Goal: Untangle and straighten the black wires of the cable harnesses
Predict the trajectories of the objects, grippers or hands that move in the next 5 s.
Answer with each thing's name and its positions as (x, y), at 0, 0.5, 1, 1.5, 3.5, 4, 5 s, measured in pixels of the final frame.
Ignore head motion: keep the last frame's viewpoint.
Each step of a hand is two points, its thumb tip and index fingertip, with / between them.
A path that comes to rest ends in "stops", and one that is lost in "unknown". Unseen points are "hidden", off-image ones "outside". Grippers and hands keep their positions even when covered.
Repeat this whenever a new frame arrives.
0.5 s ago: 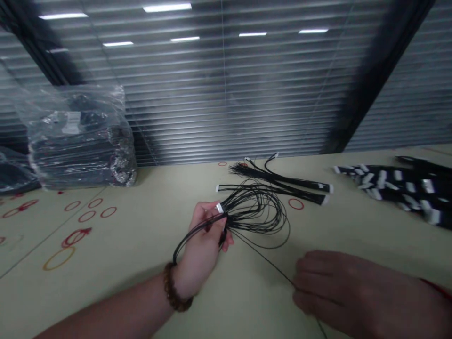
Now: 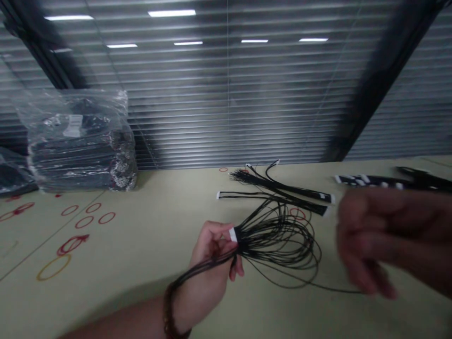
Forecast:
black wire harness with white connectors: (272, 241) (276, 235) (267, 242) (268, 245) hidden outside hidden
black wire harness with white connectors and loose ends: (282, 198) (282, 198) (282, 198) (282, 198) (282, 198) (274, 193) outside
left hand: (236, 239)/(232, 233) (239, 253)/(238, 241) (245, 252)/(242, 243) (249, 256)/(247, 245) outside (325, 190)/(317, 184) unknown

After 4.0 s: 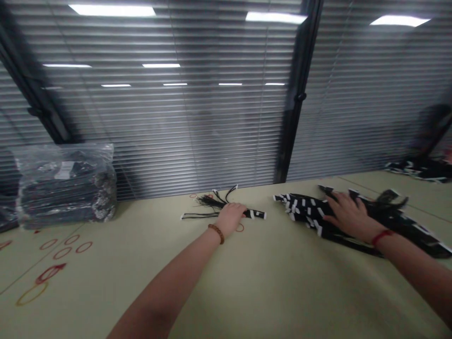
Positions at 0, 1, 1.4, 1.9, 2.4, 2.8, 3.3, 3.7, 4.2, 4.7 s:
black wire harness with white connectors and loose ends: (220, 215) (225, 217) (237, 204) (241, 203) (229, 185) (225, 191) (235, 197) (231, 205) (219, 229) (219, 251)
left hand: (247, 211)/(245, 206) (186, 220)/(194, 215) (208, 285)/(214, 270) (212, 277)/(210, 262) (136, 225)/(135, 247) (113, 228)/(105, 246) (142, 219)/(149, 207) (179, 236)/(192, 235) (181, 232)/(187, 233) (182, 233)/(179, 243)
right hand: (321, 198)/(323, 192) (245, 154)/(246, 159) (271, 153)/(271, 160) (275, 154)/(278, 163) (245, 161)/(243, 167) (247, 166)/(246, 174) (244, 175)/(245, 179) (218, 186)/(222, 194) (199, 203)/(210, 216) (174, 231)/(180, 237)

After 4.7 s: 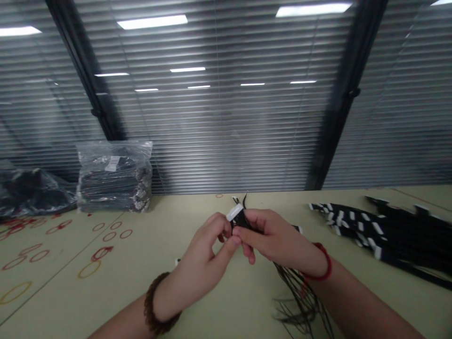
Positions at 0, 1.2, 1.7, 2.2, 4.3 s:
black wire harness with white connectors and loose ends: (272, 259) (242, 273) (250, 268) (247, 263) (228, 284)
left hand: (238, 235)/(234, 245) (231, 240)/(234, 251) (222, 235)/(226, 243) (224, 230)/(228, 241) (221, 229)/(223, 244)
right hand: (231, 232)/(234, 239) (234, 254)/(244, 259) (233, 249)/(245, 260) (232, 245)/(240, 262) (268, 230)/(262, 224)

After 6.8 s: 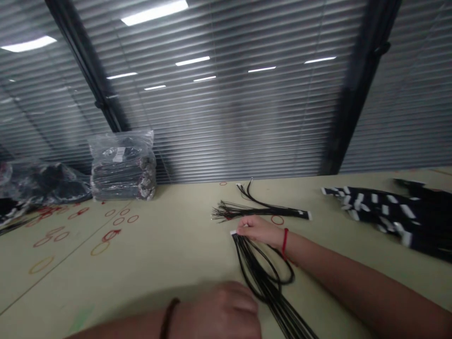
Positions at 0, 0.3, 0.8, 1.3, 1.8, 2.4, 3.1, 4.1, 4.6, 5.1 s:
black wire harness with white connectors and loose ends: (265, 278) (263, 262) (258, 267) (261, 271) (261, 269) (260, 276) (261, 275) (229, 259) (228, 249) (228, 253)
left hand: outside (259, 305)/(253, 291) (242, 204)/(240, 213) (234, 238)/(239, 240) (235, 243)/(236, 244) (236, 252)/(237, 255) (239, 247)/(240, 251) (224, 246)/(230, 237) (222, 239)/(225, 231) (222, 244)/(226, 235)
right hand: (235, 230)/(237, 233) (238, 226)/(240, 231) (236, 241)/(240, 244) (232, 238)/(233, 241) (232, 244)/(233, 248) (239, 245)/(234, 245) (233, 242)/(235, 243) (231, 251)/(239, 269) (269, 202)/(281, 210) (251, 222)/(257, 230)

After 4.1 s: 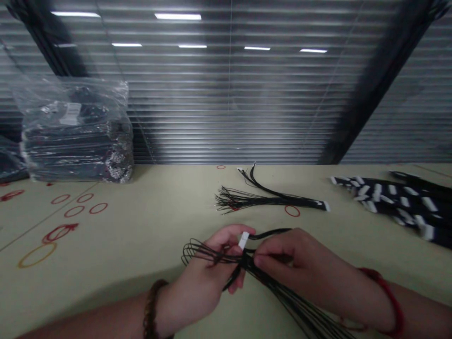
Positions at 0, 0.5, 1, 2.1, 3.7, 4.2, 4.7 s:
black wire harness with white connectors and loose ends: (258, 271) (260, 260) (266, 268) (262, 272) (254, 269) (266, 270) (266, 266)
left hand: (249, 252)/(253, 237) (243, 241)/(240, 228) (251, 251)/(248, 235) (250, 251)/(253, 247) (255, 251)/(253, 249) (248, 250)/(244, 233) (248, 249)/(245, 236)
right hand: (257, 258)/(273, 285) (358, 190)/(339, 202) (309, 220)/(316, 233) (283, 257)/(281, 275) (265, 266)/(262, 285) unknown

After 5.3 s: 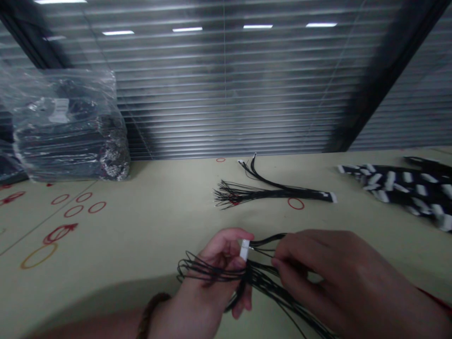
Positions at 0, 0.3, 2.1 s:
black wire harness with white connectors and loose ends: (261, 277) (261, 281) (255, 268)
left hand: (250, 254)/(252, 247) (248, 265)/(254, 253) (249, 247)/(247, 238)
right hand: (285, 260)/(286, 277) (281, 262)/(279, 282) (275, 259)/(267, 272)

